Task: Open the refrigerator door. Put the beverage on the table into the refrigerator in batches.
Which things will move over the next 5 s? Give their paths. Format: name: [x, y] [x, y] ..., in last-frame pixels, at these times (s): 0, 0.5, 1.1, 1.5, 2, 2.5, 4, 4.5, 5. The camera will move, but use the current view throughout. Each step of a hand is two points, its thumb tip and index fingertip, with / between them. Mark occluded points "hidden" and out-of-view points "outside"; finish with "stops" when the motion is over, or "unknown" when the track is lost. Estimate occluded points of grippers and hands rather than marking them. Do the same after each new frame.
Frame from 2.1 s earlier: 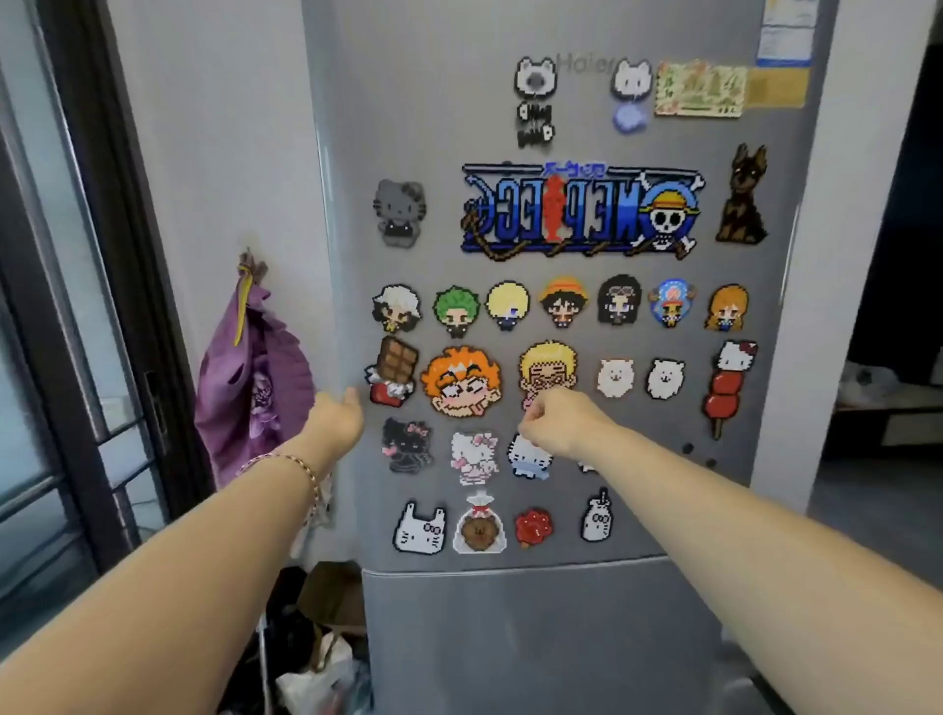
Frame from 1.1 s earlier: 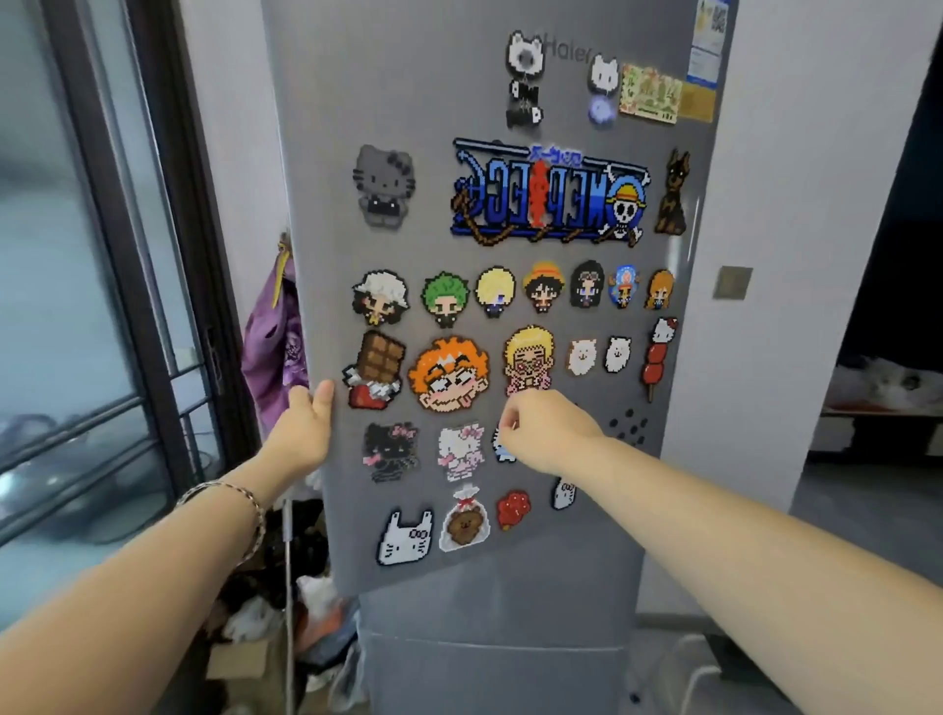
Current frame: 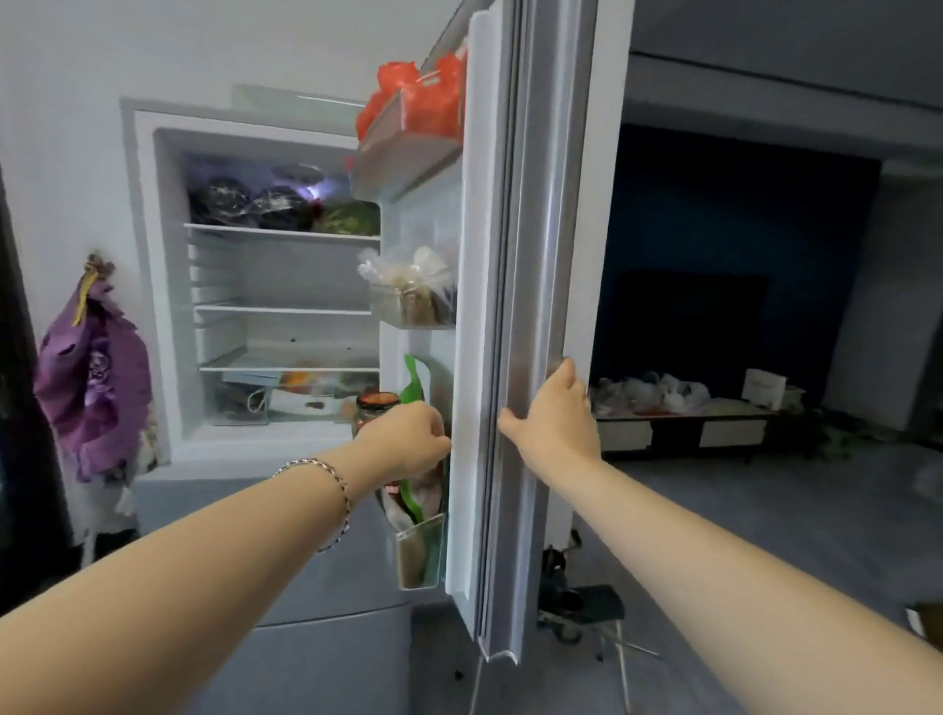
gray refrigerator door with magnets: [479, 324] [513, 311] [487, 307] stops
left hand: [442, 438]/[431, 456] [512, 415]/[503, 431] [297, 465]/[290, 483] outside unknown
right hand: [503, 405]/[568, 353] [638, 385]/[678, 353] [392, 460]/[384, 466] outside unknown

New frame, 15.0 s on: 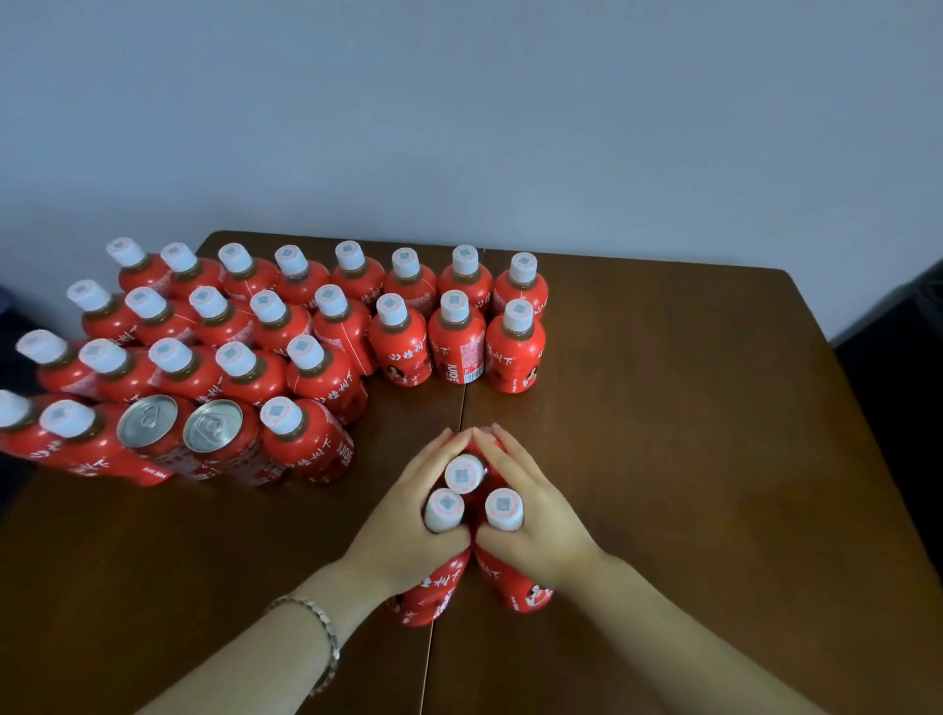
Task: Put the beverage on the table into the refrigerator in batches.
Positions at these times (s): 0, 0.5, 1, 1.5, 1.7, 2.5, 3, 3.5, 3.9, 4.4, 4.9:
bunch of three red drink bottles: [471, 534] [471, 533] [521, 544] outside hidden hidden hidden hidden hidden hidden hidden
left hand: [475, 521]/[478, 427] [456, 521]/[465, 485] [517, 526]/[534, 478] unknown
right hand: [473, 529]/[468, 430] [465, 545]/[451, 483] [500, 554]/[519, 486] unknown

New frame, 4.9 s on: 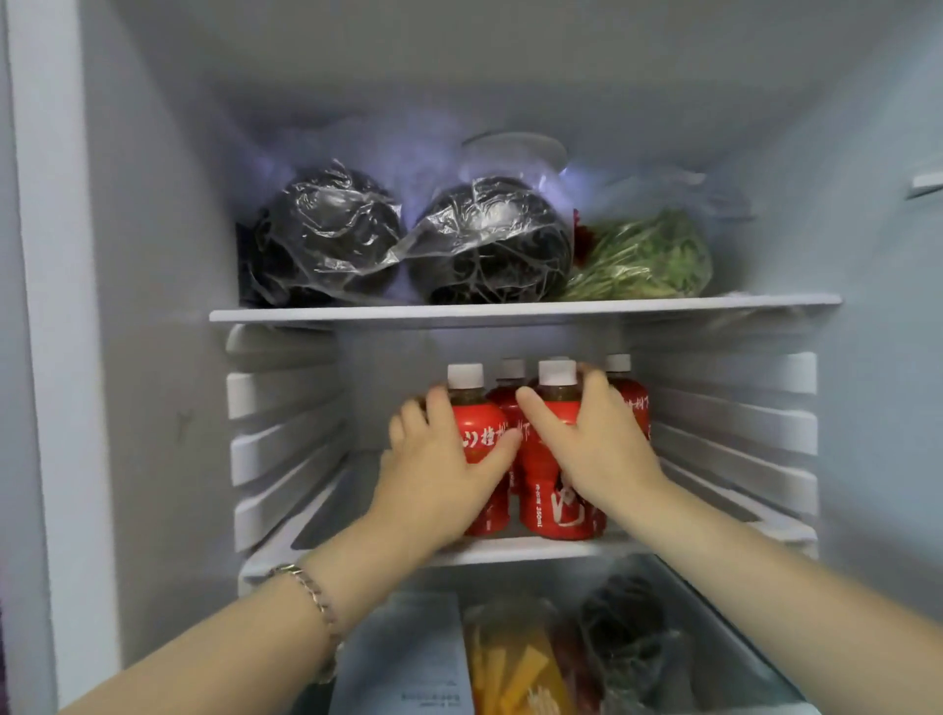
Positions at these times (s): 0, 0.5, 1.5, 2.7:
bunch of three red drink bottles: [519, 457] [502, 432] hidden hidden
left hand: [514, 428]/[448, 384] [478, 426]/[430, 382] unknown
right hand: [521, 385]/[562, 370] [506, 427]/[560, 395] unknown

